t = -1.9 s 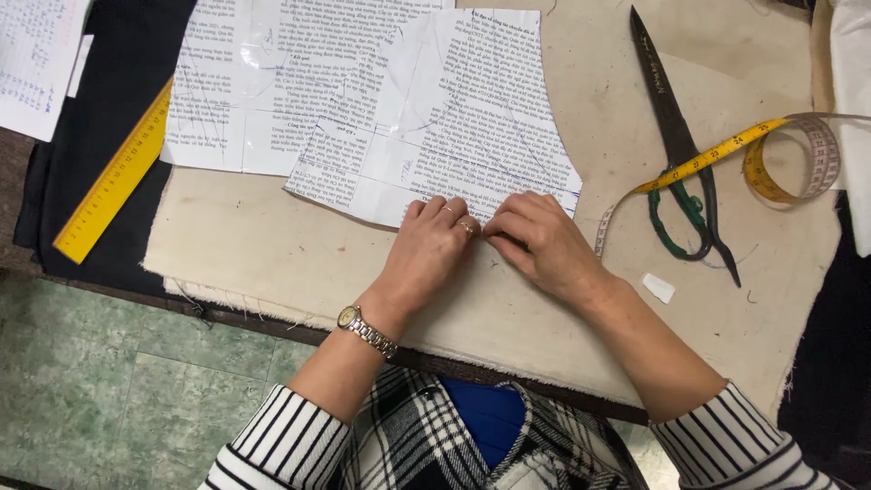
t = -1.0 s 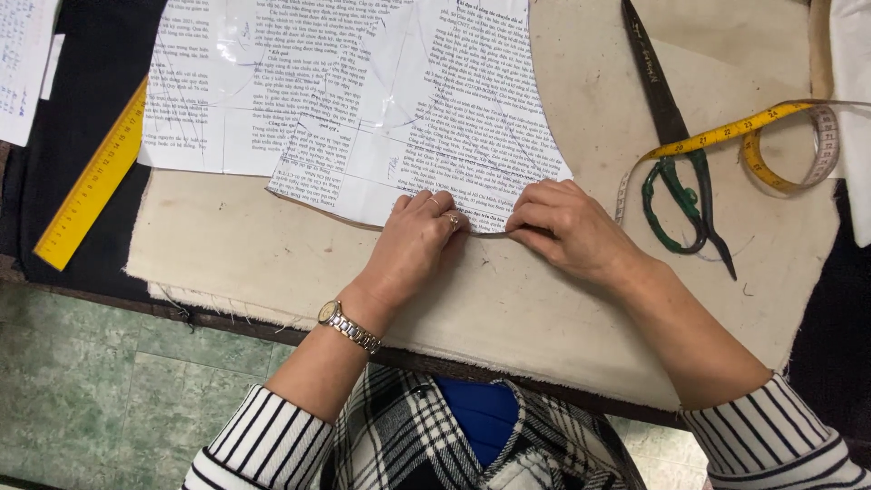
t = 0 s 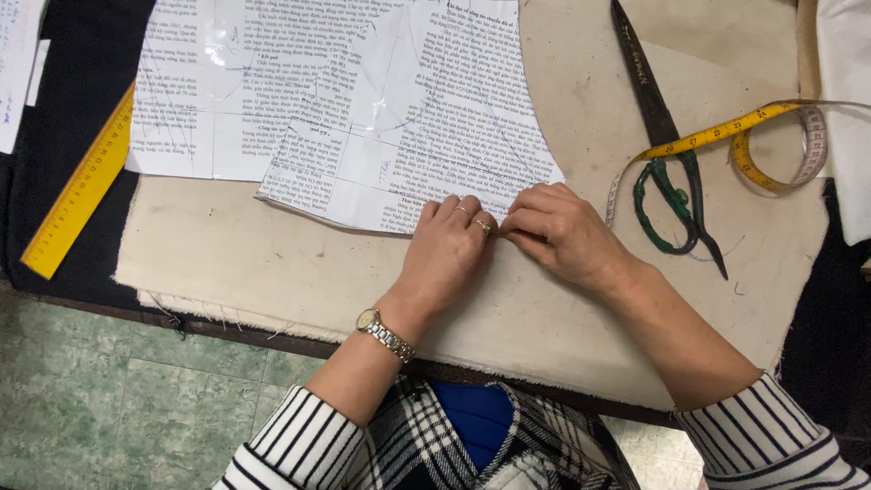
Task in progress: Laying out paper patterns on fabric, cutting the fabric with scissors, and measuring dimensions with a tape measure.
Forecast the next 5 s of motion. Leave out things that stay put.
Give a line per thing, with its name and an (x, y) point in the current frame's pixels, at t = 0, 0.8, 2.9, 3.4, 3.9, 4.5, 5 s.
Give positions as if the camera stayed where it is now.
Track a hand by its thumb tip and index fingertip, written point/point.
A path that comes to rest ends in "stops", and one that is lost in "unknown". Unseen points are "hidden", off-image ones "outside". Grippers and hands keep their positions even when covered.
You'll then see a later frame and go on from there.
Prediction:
yellow and white tape measure: (694, 140) (708, 122) (625, 261) outside hidden hidden hidden
left hand: (480, 233)/(485, 230) (493, 234)/(493, 236) (246, 316)/(240, 301) unknown
right hand: (506, 234)/(504, 232) (570, 228)/(564, 228) outside unknown

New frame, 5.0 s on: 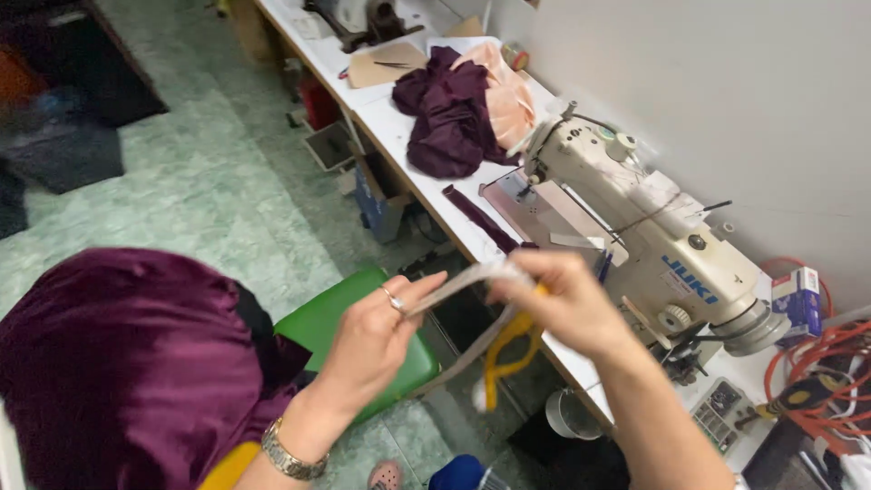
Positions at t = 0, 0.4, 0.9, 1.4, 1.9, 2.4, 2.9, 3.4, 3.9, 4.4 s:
yellow and white tape measure: (506, 320) (568, 94) (584, 122) (510, 151) (490, 79) (489, 69) (485, 81) (480, 99) (460, 108) (460, 146)
peach satin garment: (504, 95) (504, 95) (504, 95) (504, 95) (504, 95) (504, 95) (504, 108) (512, 47) (434, 115) (448, 91)
left hand: (424, 309)/(445, 274) (525, 298)/(518, 256) (472, 129)/(481, 148) (490, 116)/(499, 118) (499, 73)/(512, 75) (487, 76)/(480, 82) (515, 95)/(530, 89) (492, 25)/(513, 24) (390, 126)/(392, 118) (442, 63)/(441, 46)
right hand: (491, 284)/(484, 294) (606, 6)/(564, 74) (659, 4)/(619, 45) (525, 74)/(512, 101) (515, 70)/(507, 69) (483, 62)/(483, 67) (527, 79)/(521, 82) (517, 101)/(513, 105) (499, 91)/(491, 96) (495, 97)/(502, 113)

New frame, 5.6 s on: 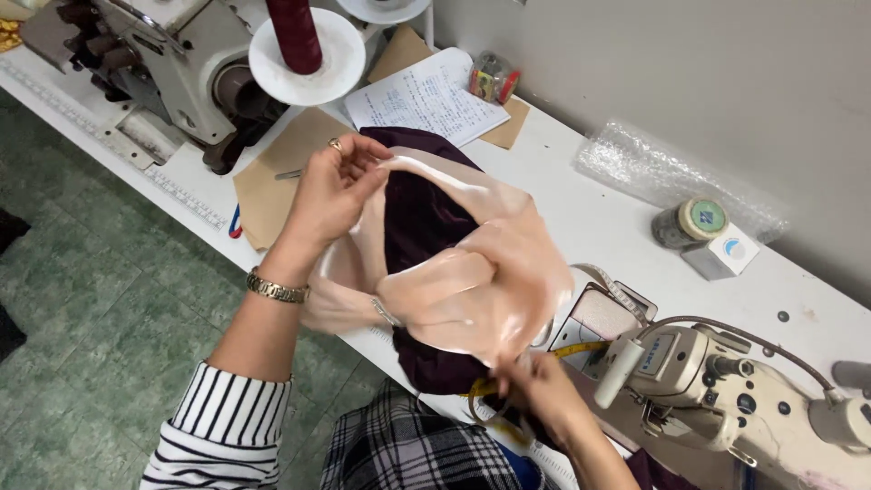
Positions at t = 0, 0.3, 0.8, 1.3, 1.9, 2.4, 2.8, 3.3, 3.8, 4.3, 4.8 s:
yellow and white tape measure: (493, 389) (517, 382) (524, 368) (528, 368) (531, 364) (527, 374) (569, 348) (575, 346) (578, 347) (533, 376) (510, 382)
peach satin garment: (449, 265) (442, 261) (424, 266) (437, 261) (436, 264) (418, 277) (429, 290) (435, 284) (449, 271) (453, 249) (432, 250)
left hand: (388, 172)/(389, 160) (367, 207)/(371, 197) (368, 218)/(369, 207) (395, 207)/(406, 197) (364, 205)/(377, 183) (400, 339)/(399, 320) (390, 365)/(411, 351) (531, 272)/(515, 258) (533, 203)/(524, 207) (508, 204)/(490, 193) (427, 133)/(415, 135)
right hand: (500, 355)/(506, 381) (527, 294)/(527, 331) (502, 265)/(517, 253) (484, 245)/(504, 229) (564, 222)/(554, 220) (515, 289)/(508, 256) (508, 398)/(520, 398) (523, 346)/(521, 339) (522, 341)/(521, 324) (564, 268)/(586, 252) (570, 275)/(556, 281)

